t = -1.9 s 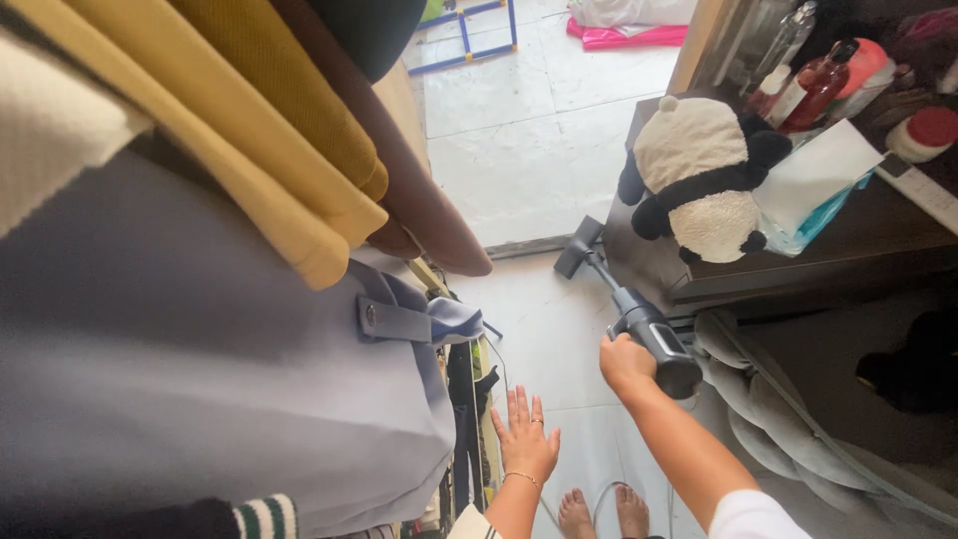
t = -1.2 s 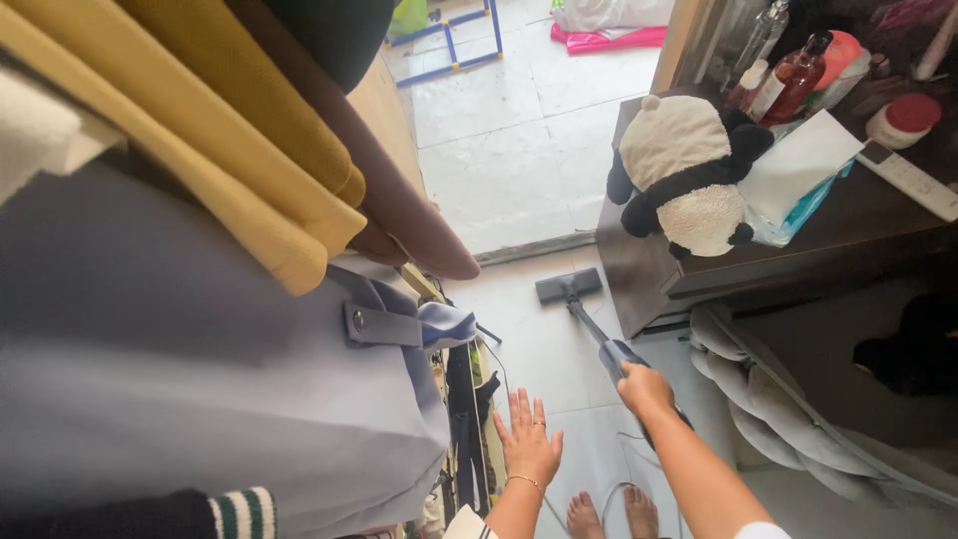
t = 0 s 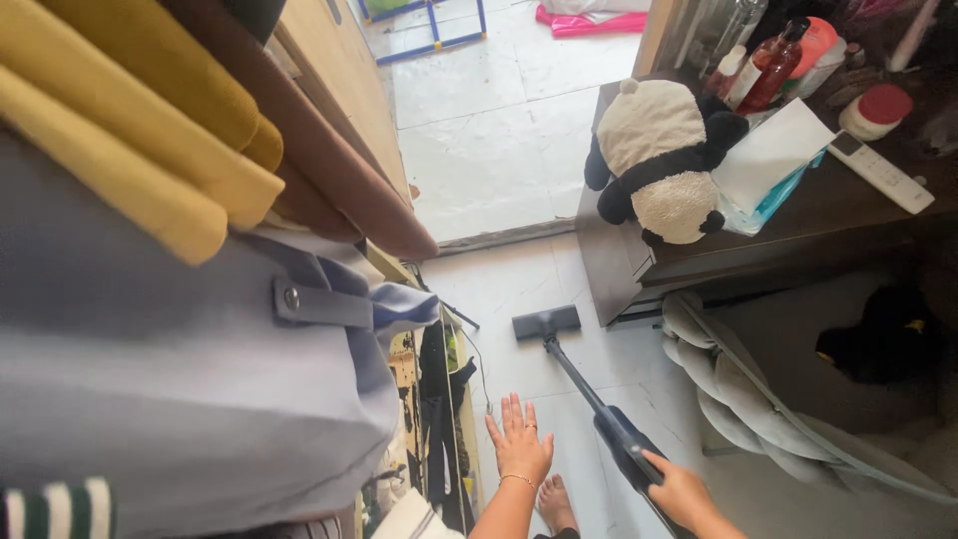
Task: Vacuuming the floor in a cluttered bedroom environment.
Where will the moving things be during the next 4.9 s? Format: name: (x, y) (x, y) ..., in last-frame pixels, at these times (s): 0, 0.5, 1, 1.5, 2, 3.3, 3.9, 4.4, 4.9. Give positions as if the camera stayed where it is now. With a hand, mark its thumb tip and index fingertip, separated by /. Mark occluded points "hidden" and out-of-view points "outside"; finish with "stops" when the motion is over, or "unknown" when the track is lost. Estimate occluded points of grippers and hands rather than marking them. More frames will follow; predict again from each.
dark grey stick vacuum cleaner: (612, 425) (556, 406) (559, 458) (526, 434) (536, 454) outside outside outside (583, 513)
left hand: (551, 436)/(528, 401) (492, 498)/(463, 462) (484, 533)/(453, 501) outside (497, 530)/(464, 493) outside outside outside (612, 536)/(593, 509)
right hand: (653, 486)/(641, 447) (570, 452)/(572, 423) (608, 507)/(590, 464) (584, 471)/(557, 442) (572, 483)/(565, 447) outside outside outside/(731, 537) outside/(873, 509)

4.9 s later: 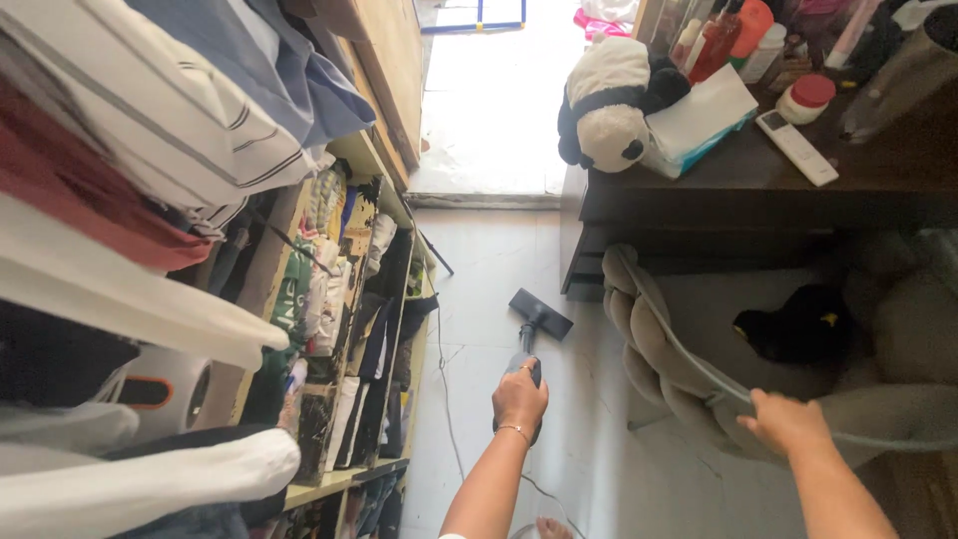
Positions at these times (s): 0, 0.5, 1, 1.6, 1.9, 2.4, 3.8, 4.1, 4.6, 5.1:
dark grey stick vacuum cleaner: (522, 364) (527, 326) (498, 360) (495, 393) (513, 375) (509, 409) (435, 487) (449, 520) (492, 498) outside
left hand: (542, 382)/(532, 364) (532, 349)/(526, 330) (479, 407)/(470, 379) (491, 421)/(479, 404) (528, 378)/(516, 365) (530, 419)/(512, 396) (443, 533)/(437, 500) outside (489, 529)/(491, 498) outside
right hand: (738, 412)/(751, 389) (726, 378)/(746, 396) (727, 373)/(748, 390) (724, 374)/(750, 394) (724, 383)/(748, 391) (513, 484)/(528, 430) outside outside outside outside

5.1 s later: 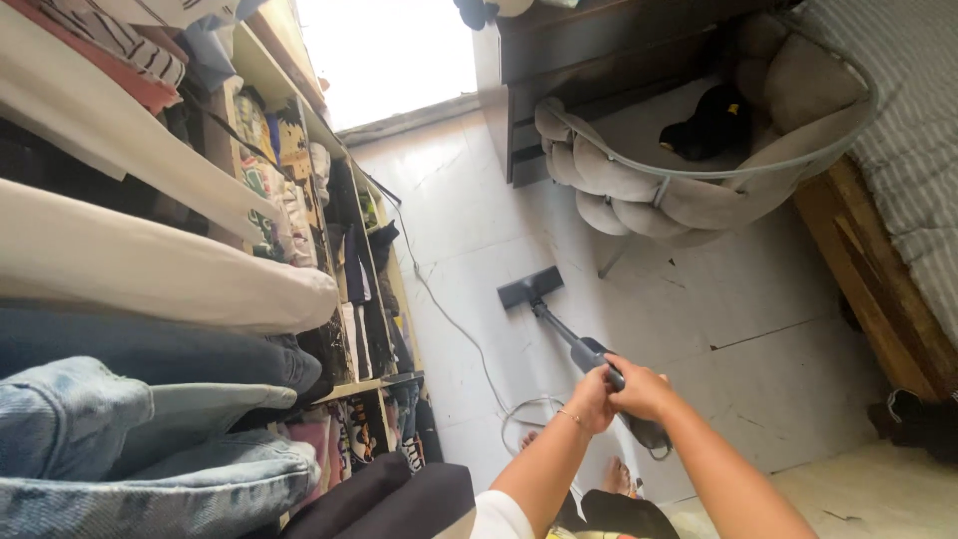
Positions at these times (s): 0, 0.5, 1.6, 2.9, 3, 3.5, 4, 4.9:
dark grey stick vacuum cleaner: (588, 355) (564, 342) (514, 298) (526, 312) (507, 304) (549, 324) (562, 337) (561, 334)
left hand: (608, 363)/(623, 369) (537, 335)/(520, 329) (440, 381)/(411, 371) (436, 334)/(412, 319) (411, 313)/(401, 281) unknown
right hand: (610, 399)/(607, 353) (574, 381)/(575, 352) (568, 313)/(535, 305) (562, 329)/(551, 308) (541, 321)/(528, 300) (589, 331)/(572, 314) (598, 350)/(578, 331) (611, 349)/(586, 331)

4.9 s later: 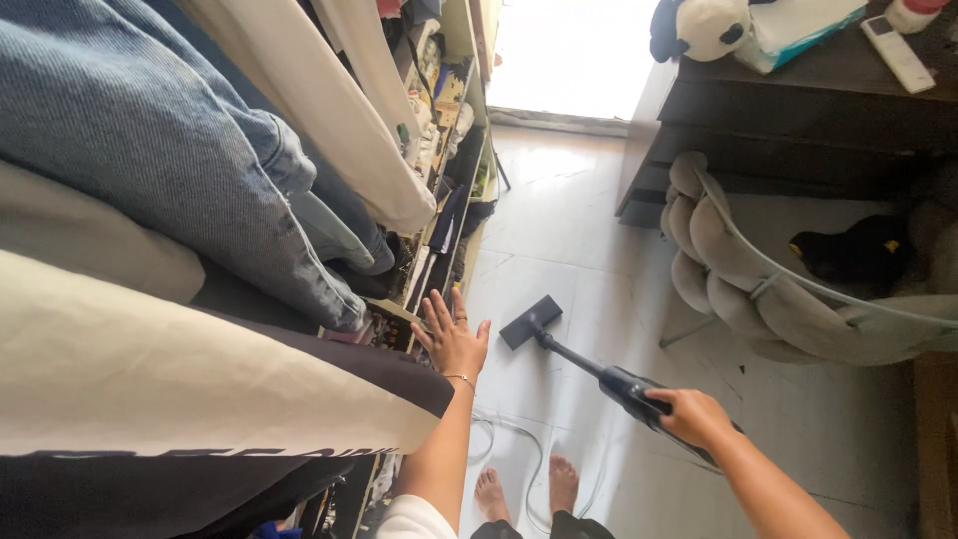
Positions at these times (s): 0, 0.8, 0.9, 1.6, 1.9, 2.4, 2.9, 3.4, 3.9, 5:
dark grey stick vacuum cleaner: (620, 385) (558, 343) (566, 349) (612, 377) (593, 338) (619, 447) (634, 438) outside (737, 529) (777, 510)
left hand: (488, 323)/(453, 287) (471, 329)/(435, 299) (472, 332)/(437, 302) (492, 340)/(464, 305) (479, 358)/(453, 320) (518, 393)/(499, 347) (561, 436)/(549, 386) (577, 472)/(568, 425) (627, 475)/(624, 426) (742, 483)/(746, 431)
right hand: (668, 421)/(647, 393) (580, 374)/(567, 351) (595, 379)/(582, 353) (643, 406)/(650, 389) (612, 355)/(619, 337) (649, 482)/(662, 463) (644, 465)/(660, 449) outside outside outside

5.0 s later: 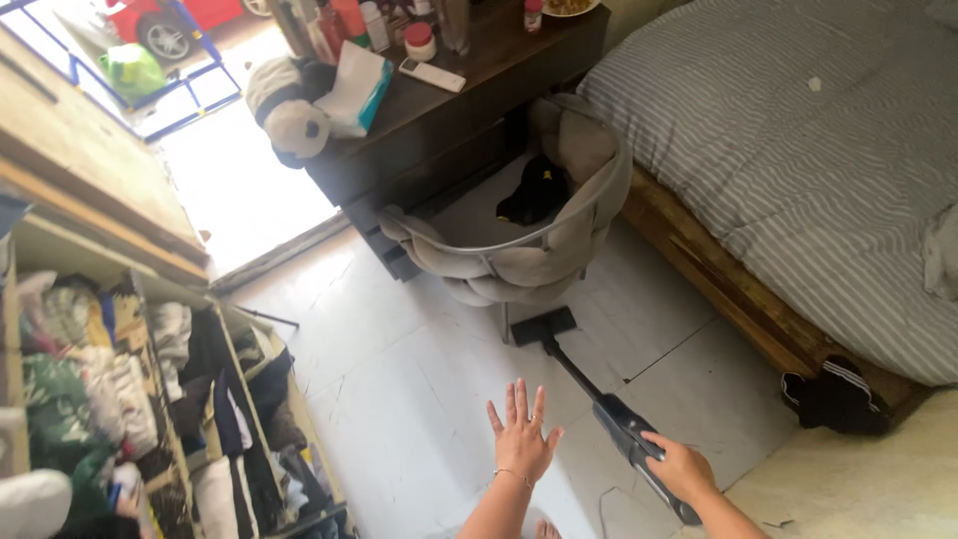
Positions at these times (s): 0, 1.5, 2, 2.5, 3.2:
dark grey stick vacuum cleaner: (614, 415) (696, 380) (705, 345) (671, 258) (692, 245)
left hand: (561, 430)/(540, 386) (647, 333)/(631, 296) (662, 313)/(655, 277) (651, 259)/(641, 227) (607, 195)/(610, 169)
right hand: (648, 459)/(644, 433) (730, 416)/(729, 397) (729, 381)/(733, 364) (682, 279)/(681, 264) (718, 277)/(710, 261)

